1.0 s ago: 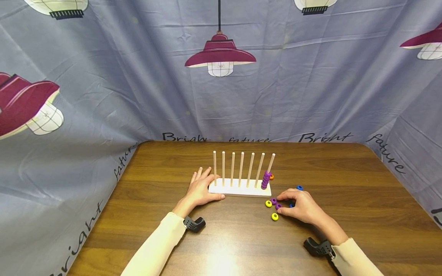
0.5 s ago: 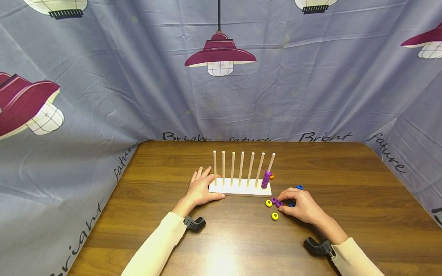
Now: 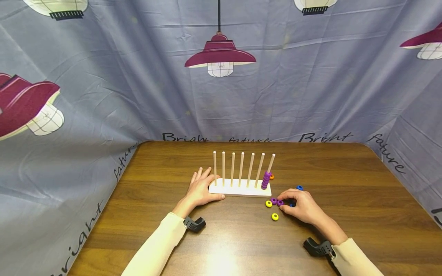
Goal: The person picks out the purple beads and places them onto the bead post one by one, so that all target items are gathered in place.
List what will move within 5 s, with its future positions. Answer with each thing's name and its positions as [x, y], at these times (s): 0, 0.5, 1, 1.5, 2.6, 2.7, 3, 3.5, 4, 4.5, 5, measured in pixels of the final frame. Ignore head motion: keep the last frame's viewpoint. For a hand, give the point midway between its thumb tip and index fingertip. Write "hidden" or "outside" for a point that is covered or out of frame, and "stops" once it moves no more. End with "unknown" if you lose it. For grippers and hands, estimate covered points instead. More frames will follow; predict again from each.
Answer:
purple bead: [280, 202] [280, 200] [281, 198] [280, 198] [280, 196] [280, 195] [283, 186] [285, 169] [282, 157] [277, 149] [276, 148]
right hand: [284, 205] [284, 202] [283, 200] [283, 199] [283, 197] [284, 196] [287, 187] [288, 170] [286, 158] [281, 151] [279, 149]

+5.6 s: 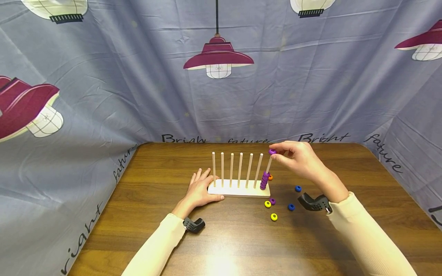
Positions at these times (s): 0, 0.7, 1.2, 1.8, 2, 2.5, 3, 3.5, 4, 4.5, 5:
purple bead: [273, 152] [272, 155] [272, 155] [267, 171] stops
right hand: [276, 153] [275, 156] [276, 156] [279, 157] [281, 159] [283, 167] [282, 175] [280, 185] [277, 195] [276, 200] [276, 202]

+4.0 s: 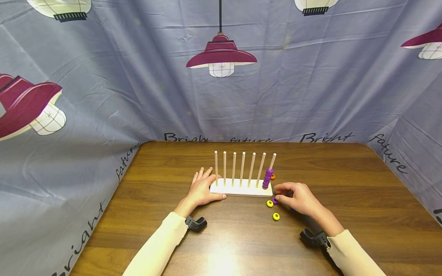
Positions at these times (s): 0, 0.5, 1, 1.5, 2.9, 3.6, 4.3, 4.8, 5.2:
purple bead: [275, 201] [275, 201] [275, 200] [275, 200] [281, 187] [284, 163] [282, 151] [277, 150] [275, 152]
right hand: [280, 195] [279, 200] [279, 202] [279, 202] [285, 189] [287, 164] [285, 152] [281, 152] [280, 154]

